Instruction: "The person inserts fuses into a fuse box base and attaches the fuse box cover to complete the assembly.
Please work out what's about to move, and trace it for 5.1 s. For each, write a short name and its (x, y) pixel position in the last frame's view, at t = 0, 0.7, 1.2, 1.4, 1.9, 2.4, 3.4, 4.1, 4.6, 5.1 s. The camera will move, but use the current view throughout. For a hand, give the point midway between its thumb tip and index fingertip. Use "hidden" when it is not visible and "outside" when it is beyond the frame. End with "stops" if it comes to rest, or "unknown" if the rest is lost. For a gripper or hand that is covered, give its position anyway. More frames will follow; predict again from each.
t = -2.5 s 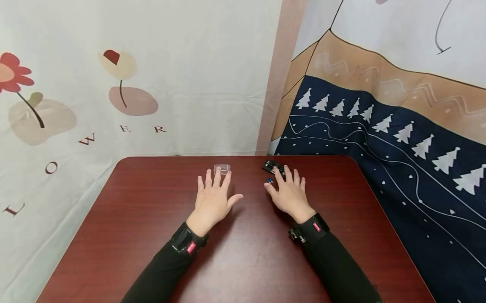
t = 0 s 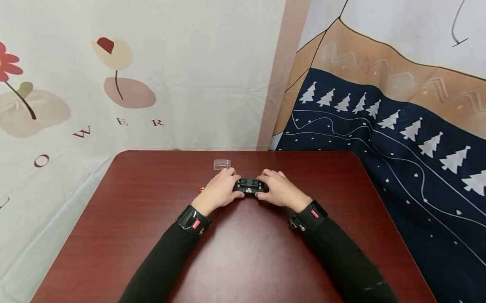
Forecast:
black fuse box base: (250, 185) (248, 195) stops
small red blade fuse: (280, 189) (280, 189) (280, 189) (280, 189) (280, 189) (280, 189) (279, 188) (263, 182) (255, 187) (253, 188)
left hand: (244, 188) (240, 200) stops
right hand: (258, 189) (254, 197) (254, 198) (258, 189) (278, 177) (282, 184) (280, 186) (264, 183) (257, 188) (254, 189)

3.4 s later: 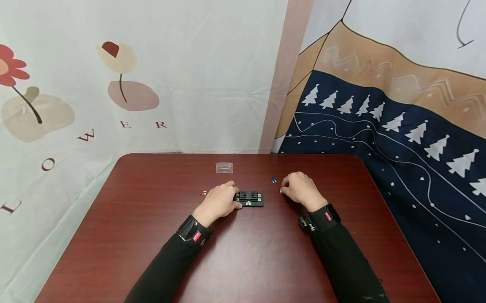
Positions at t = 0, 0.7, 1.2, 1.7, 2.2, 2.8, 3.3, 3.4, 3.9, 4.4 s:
small red blade fuse: (282, 191) (265, 185) (258, 190) (256, 191) stops
right hand: (283, 189) (266, 186) (259, 191) (256, 192) (254, 193) (255, 192) (255, 193) (255, 193) (255, 194) (260, 187)

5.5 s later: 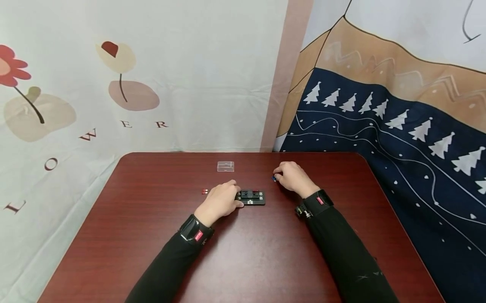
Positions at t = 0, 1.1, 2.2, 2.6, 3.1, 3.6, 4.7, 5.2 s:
small blue blade fuse: (275, 178) (274, 178) (272, 182) (264, 186) (260, 189) (256, 193) stops
right hand: (276, 175) (277, 176) (274, 182) (267, 187) unknown

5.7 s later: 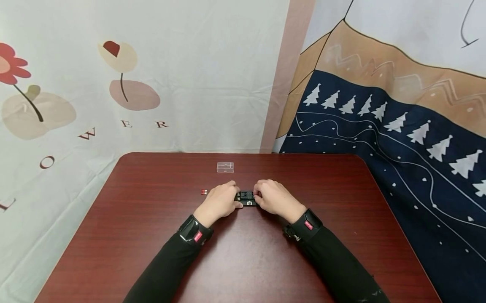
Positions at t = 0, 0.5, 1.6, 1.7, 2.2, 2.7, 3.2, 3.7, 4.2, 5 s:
left hand: (242, 202) (242, 201) (242, 201) (242, 201) (241, 202) (232, 189) (213, 183) (211, 192) stops

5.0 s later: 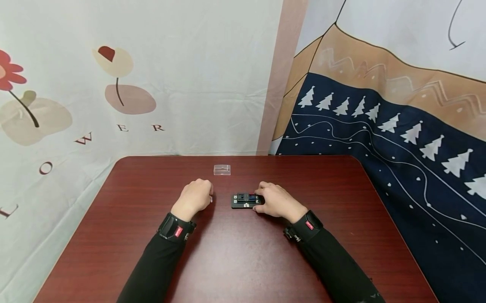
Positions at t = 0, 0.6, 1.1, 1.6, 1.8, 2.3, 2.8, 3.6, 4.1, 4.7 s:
small blue blade fuse: (212, 199) (213, 197) (220, 191) (229, 188) (233, 188) (238, 191) (241, 193) stops
left hand: (209, 198) (212, 198) (220, 192) (229, 189) (232, 190) (238, 192) (240, 194) stops

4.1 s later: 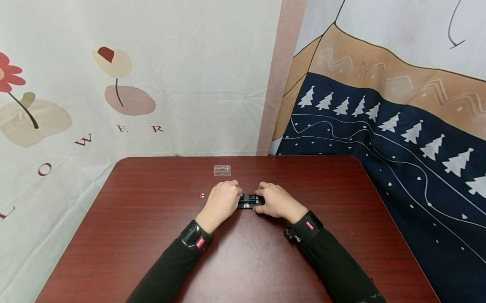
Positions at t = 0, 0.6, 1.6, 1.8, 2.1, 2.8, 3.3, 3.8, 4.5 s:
small red blade fuse: (200, 195) (200, 195) hidden hidden hidden (202, 195) (202, 196) (203, 196) (212, 191)
left hand: (242, 196) (241, 196) (230, 190) (223, 187) (212, 183) (200, 194) (199, 195) (199, 196) (210, 191)

